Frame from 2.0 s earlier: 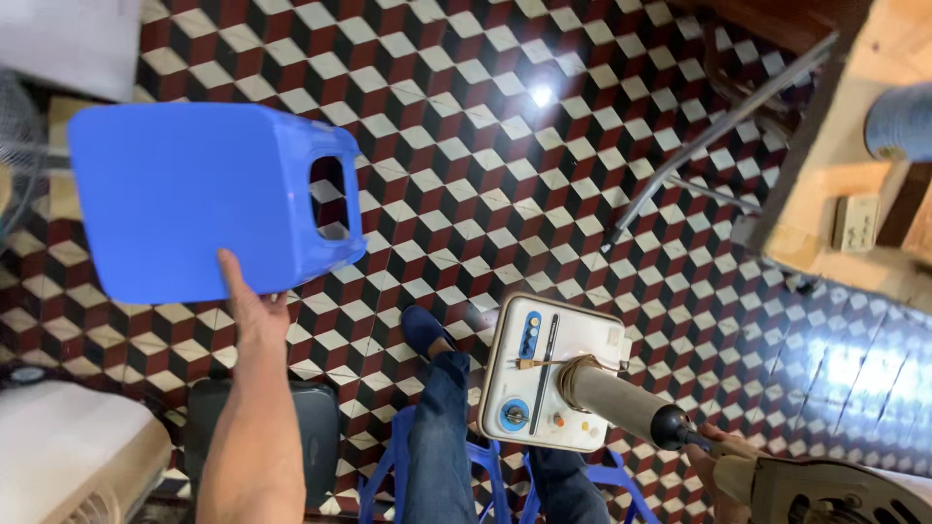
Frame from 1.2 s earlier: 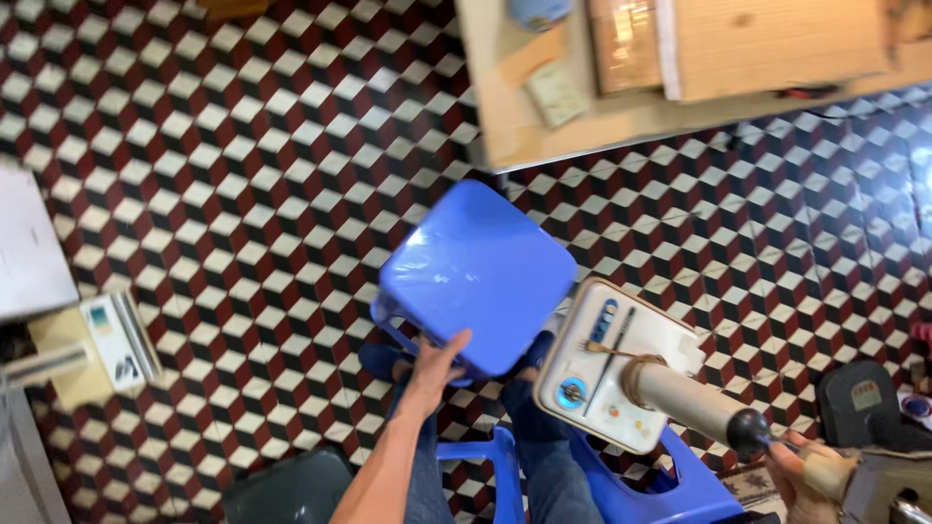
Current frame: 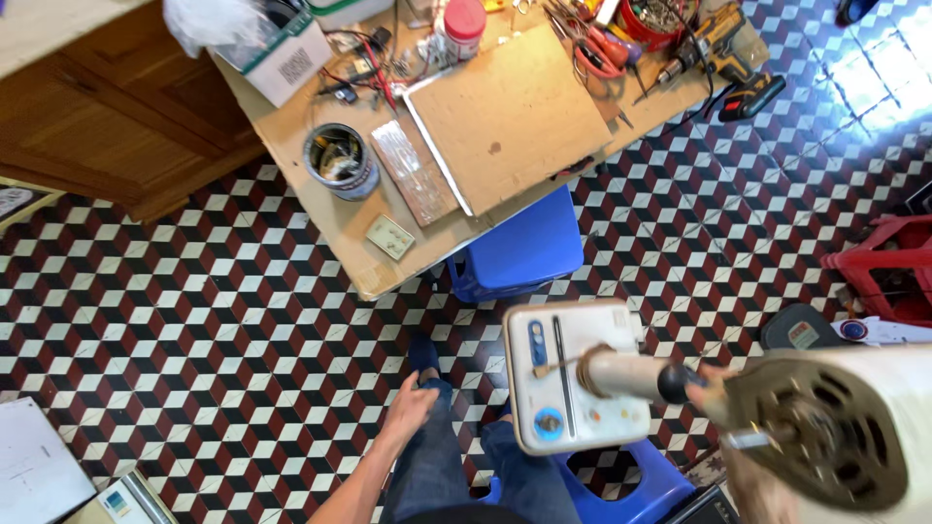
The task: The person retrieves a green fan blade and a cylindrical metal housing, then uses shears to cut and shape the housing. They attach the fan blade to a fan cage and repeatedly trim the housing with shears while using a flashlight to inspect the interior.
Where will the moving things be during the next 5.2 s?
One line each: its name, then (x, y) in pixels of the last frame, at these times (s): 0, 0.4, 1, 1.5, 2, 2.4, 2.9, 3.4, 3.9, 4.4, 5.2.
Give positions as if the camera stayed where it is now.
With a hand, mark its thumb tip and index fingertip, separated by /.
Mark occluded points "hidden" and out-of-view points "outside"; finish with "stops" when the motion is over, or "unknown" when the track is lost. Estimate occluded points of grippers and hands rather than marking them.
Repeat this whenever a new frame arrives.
fan stand with cream motor housing: (714, 396) (684, 257) (683, 187) (668, 199) (650, 192) (650, 185) (650, 185) (650, 185) (599, 162) (566, 159) (515, 195)
left hand: (438, 388)/(416, 367) (353, 417)/(332, 415) (404, 397)/(384, 393) (444, 290)/(431, 275) (520, 252)/(516, 232) (552, 264)/(548, 244) (671, 294)/(668, 285) (738, 264)/(735, 232) (748, 214)/(774, 176) (743, 210)/(758, 177) (751, 277)/(742, 295)
right hand: (679, 381)/(689, 369) (641, 270)/(651, 252) (625, 205)/(642, 192) (597, 211)/(626, 209) (575, 214)/(585, 205) (666, 267)/(683, 249) (734, 333)/(730, 317) (749, 324)/(736, 296) (737, 244)/(809, 146) (734, 241)/(796, 147) (813, 324)/(789, 329)

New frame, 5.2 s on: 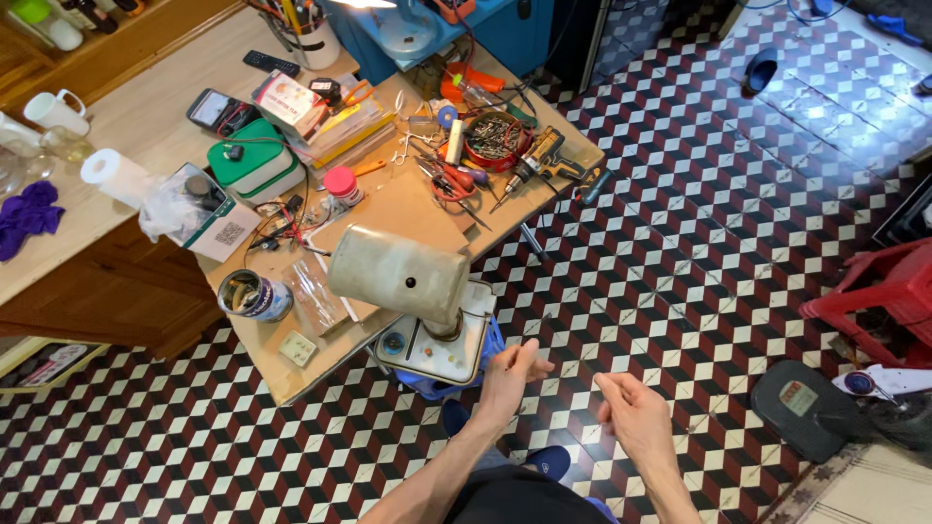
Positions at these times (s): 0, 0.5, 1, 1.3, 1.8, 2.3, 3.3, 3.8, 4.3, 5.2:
left hand: (534, 346)/(541, 363) (652, 283)/(686, 296) (733, 92)/(739, 117) (799, 47)/(798, 76) (804, 16)/(803, 37) outside outside outside outside outside
right hand: (601, 383)/(595, 390) (692, 306)/(678, 282) (792, 232)/(794, 219) (848, 155)/(857, 153) outside outside outside outside outside outside

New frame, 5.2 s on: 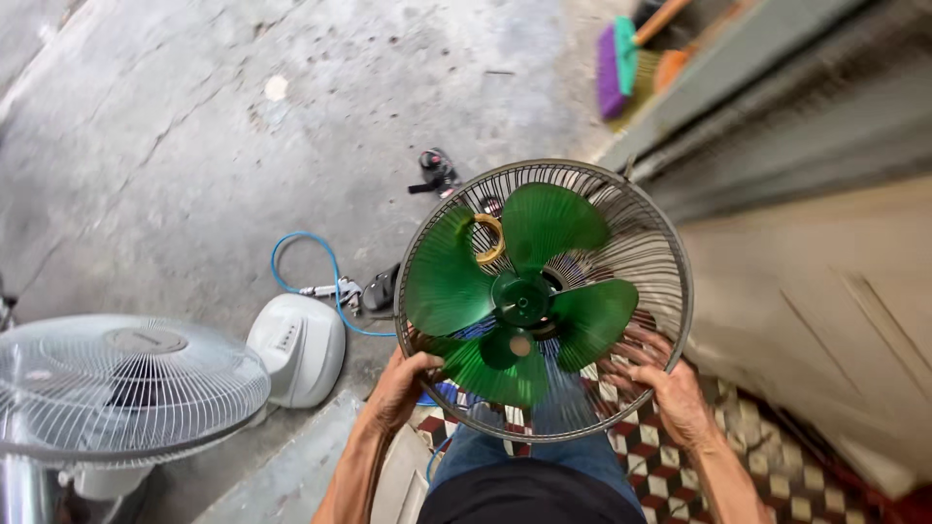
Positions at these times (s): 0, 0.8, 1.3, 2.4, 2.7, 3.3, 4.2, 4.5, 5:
green fan blade: (518, 297) outside outside outside outside outside outside outside outside
rear wire fan guard with open hub: (542, 300) outside outside outside outside outside outside outside outside
front wire fan guard with centre badge: (542, 300) outside outside outside outside outside outside stops
yellowish plastic ring nut: (484, 237) outside outside outside outside outside outside outside outside
left hand: (436, 359)/(441, 334) outside outside outside outside outside outside outside outside
right hand: (634, 372)/(627, 332) outside outside outside outside outside outside outside outside

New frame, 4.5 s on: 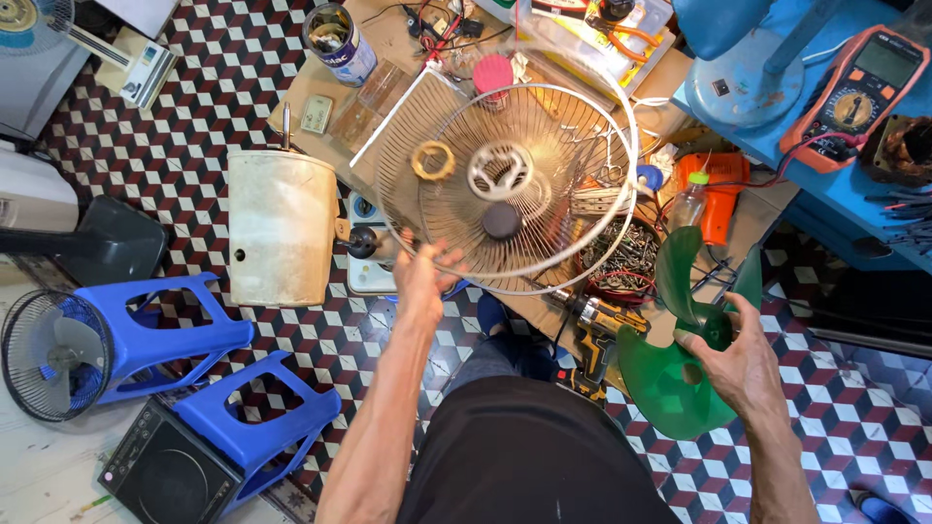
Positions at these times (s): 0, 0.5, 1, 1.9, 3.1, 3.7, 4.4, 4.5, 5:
green fan blade: (696, 335) (685, 327) (690, 328) (694, 315) (706, 333) (692, 306) (559, 179) stops
rear wire fan guard with open hub: (502, 167) (461, 103) (481, 99) (504, 141) (518, 189) stops
small beige cylindrical knob: hidden hidden hidden hidden (533, 238) (532, 225) (450, 196) (456, 200) (384, 254)
black round cap: (501, 220) (471, 153) (481, 145) (502, 194) (507, 232) (465, 202) stops
yellowish plastic ring nut: (433, 160) (384, 95) (414, 111) (434, 131) (453, 171) stops
left hand: (437, 246)/(412, 233) (410, 181)/(392, 173) (411, 162)/(417, 171) (446, 217)/(431, 204) (511, 242)/(507, 212) (526, 231)/(523, 227) (438, 198)/(449, 192) (445, 199)/(456, 188) (376, 263)/(389, 260)
right hand: (679, 339)/(733, 297) (670, 333)/(716, 289) (674, 333)/(719, 290) (676, 321)/(724, 280) (683, 330)/(739, 294) (661, 312)/(706, 259) (540, 218)/(539, 178) (530, 221)/(534, 188) (391, 269)/(379, 239)

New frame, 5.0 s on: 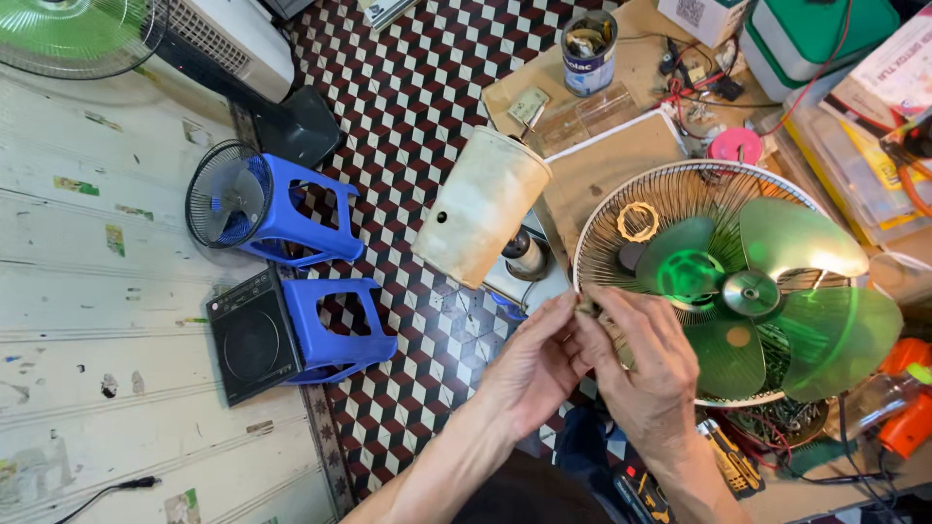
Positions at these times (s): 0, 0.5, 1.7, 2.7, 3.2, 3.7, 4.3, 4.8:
fan stand with cream motor housing: (485, 211) (482, 209) (506, 214) (501, 209) (495, 208) (503, 208) (494, 214) (505, 218)
small beige cylindrical knob: (585, 303) (446, 202) (464, 220) (447, 218) (431, 177) (452, 211) (442, 219) (441, 227)
left hand: (561, 299)/(573, 301) (429, 286)/(394, 196) (423, 270)/(438, 181) (454, 279)/(425, 171) (442, 272)/(431, 170) (456, 279)/(437, 174) (447, 276)/(428, 175) (454, 285)/(428, 176)
right hand: (584, 320)/(594, 291) (436, 210)/(446, 191) (428, 203)/(523, 184) (418, 227)/(436, 206) (405, 185)/(421, 171) (421, 216)/(432, 198) (357, 125)/(398, 43) (418, 234)/(438, 207)

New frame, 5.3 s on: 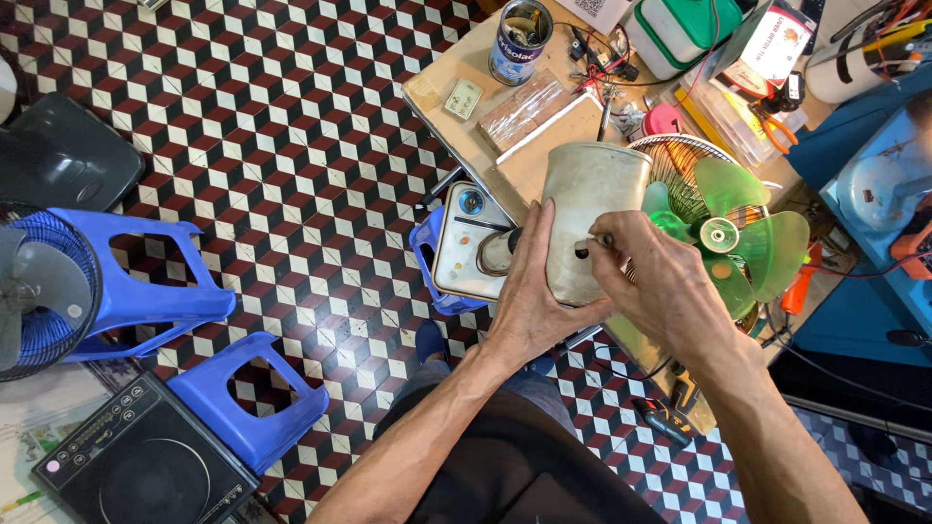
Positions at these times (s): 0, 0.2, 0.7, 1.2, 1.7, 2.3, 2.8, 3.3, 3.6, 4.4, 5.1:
fan stand with cream motor housing: (587, 223) (587, 223) (580, 224) (565, 227) stops
small beige cylindrical knob: (604, 240) (616, 236) (618, 282) (634, 311) (658, 314) (686, 339) (757, 280) (806, 185) (816, 171) (783, 159) (763, 166)
left hand: (616, 310)/(543, 201) (619, 316)/(540, 200) (573, 282)/(583, 250) (571, 257)/(587, 246) (603, 247)/(616, 234) (708, 364)/(731, 323) (750, 260)/(756, 272) (810, 172)/(822, 185) (819, 156)/(831, 170) (778, 155)/(793, 164) (760, 157)/(771, 161)
right hand: (593, 254)/(607, 230) (629, 241)/(636, 219) (649, 285)/(644, 276) (662, 328)/(655, 310) (685, 335)/(662, 315) (702, 349)/(689, 318) (772, 305)/(773, 282) (838, 197)/(842, 179) (846, 179)/(848, 164) (816, 170)/(818, 150) (803, 176)/(793, 160)

